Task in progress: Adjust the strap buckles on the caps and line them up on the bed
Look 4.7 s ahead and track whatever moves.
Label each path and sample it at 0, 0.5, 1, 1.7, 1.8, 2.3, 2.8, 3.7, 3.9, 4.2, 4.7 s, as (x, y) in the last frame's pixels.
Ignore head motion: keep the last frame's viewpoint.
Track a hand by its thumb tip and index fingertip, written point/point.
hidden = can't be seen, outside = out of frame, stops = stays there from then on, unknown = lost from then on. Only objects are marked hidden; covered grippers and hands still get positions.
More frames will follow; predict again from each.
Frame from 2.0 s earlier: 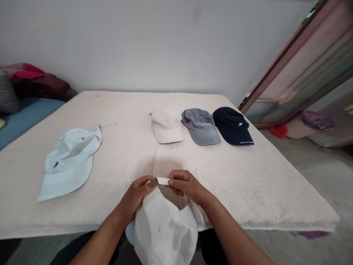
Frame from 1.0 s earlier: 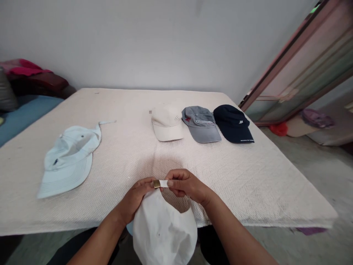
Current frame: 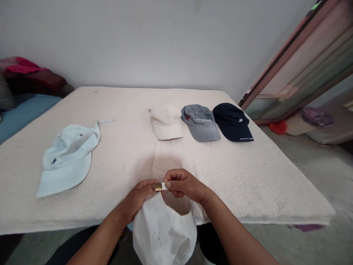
white CK logo cap: (164, 230) (166, 231) (166, 224) (171, 232) (171, 231) (171, 234) (172, 235) (162, 201) (163, 195) (222, 178) (255, 170)
left hand: (160, 185)/(161, 193) (161, 190)/(165, 188) (158, 184)/(158, 185) (165, 191)/(167, 188) (164, 190)/(166, 187) (165, 191)/(163, 196) (166, 193)/(169, 192) (147, 165)/(151, 165) (145, 161)/(153, 157) (175, 163)/(184, 163) (178, 170)/(182, 170)
right hand: (166, 185)/(167, 188) (163, 188)/(158, 183) (172, 182)/(173, 185) (171, 185)/(176, 187) (172, 185)/(177, 187) (168, 189)/(173, 191) (167, 191)/(162, 183) (195, 181)/(188, 180) (207, 192)/(200, 185) (256, 167)/(249, 164) (305, 167)/(301, 162)

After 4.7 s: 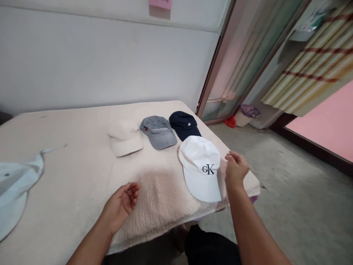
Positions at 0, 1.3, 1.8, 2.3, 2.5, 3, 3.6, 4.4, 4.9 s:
pale blue polo logo cap: (15, 191) (15, 191) (41, 196) (102, 225) (102, 229) (104, 239) (115, 251) (111, 260) (111, 259)
right hand: (227, 155)/(226, 152) (91, 202)/(88, 204) (84, 195)/(85, 201) (95, 185)/(89, 200) (90, 203)/(91, 207) (117, 210)/(113, 207) (123, 184)/(117, 192) (111, 203)/(113, 213) (111, 210)/(116, 217)

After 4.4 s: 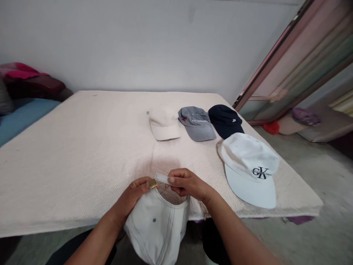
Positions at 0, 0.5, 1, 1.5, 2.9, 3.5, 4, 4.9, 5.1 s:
left hand: (153, 184)/(156, 186) (154, 183)/(156, 184) (157, 187)/(159, 189) (161, 190)/(161, 196) (157, 191)/(159, 195) (157, 189)/(161, 193) unknown
right hand: (169, 179)/(168, 188) (168, 185)/(170, 192) (167, 188)/(169, 191) (165, 190)/(169, 193) (165, 192)/(161, 186) (164, 191)/(159, 186) (164, 187)/(160, 182) stops

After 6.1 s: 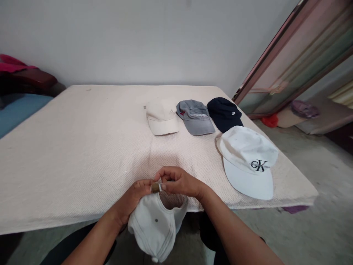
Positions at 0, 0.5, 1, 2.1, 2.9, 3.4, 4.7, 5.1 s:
right hand: (161, 187)/(157, 182) (161, 189)/(156, 182) (161, 190)/(156, 184) (161, 186)/(157, 180) (162, 187)/(156, 182) (168, 187)/(161, 182) (166, 186)/(169, 188) (167, 183)/(172, 188)

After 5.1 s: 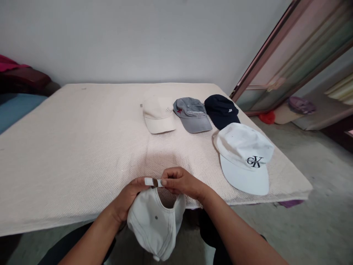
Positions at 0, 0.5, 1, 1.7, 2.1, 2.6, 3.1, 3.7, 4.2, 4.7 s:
pale blue polo logo cap: (155, 222) (158, 223) (156, 221) (156, 223) (157, 223) (158, 222) (151, 196) (189, 167) (197, 165) (195, 168)
left hand: (154, 185)/(157, 185) (160, 189)/(159, 190) (155, 183)/(163, 183) (152, 176)/(159, 185) (157, 183)/(156, 192) (158, 182)/(163, 185) (133, 155)/(137, 156) (168, 160)/(168, 157) (174, 165)/(175, 164) (172, 183)/(174, 183)
right hand: (162, 181)/(167, 186) (161, 184)/(166, 187) (164, 178)/(161, 177) (157, 185)/(158, 181) (156, 184)/(157, 181) (163, 177)/(163, 176) (176, 182)/(168, 175) (201, 137)/(200, 132) unknown

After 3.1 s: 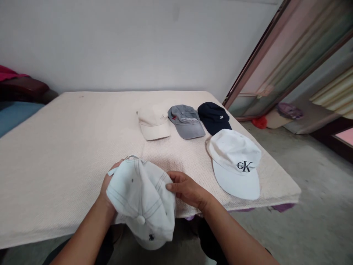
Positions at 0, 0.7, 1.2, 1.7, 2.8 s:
pale blue polo logo cap: (143, 202) (181, 173) (189, 171) (187, 174) (187, 174)
left hand: (127, 162)/(132, 162) (161, 166)/(162, 163) (167, 171)/(169, 170) (166, 189)/(168, 189) (124, 216)/(128, 204)
right hand: (167, 188)/(161, 181) (193, 143)/(192, 138) unknown

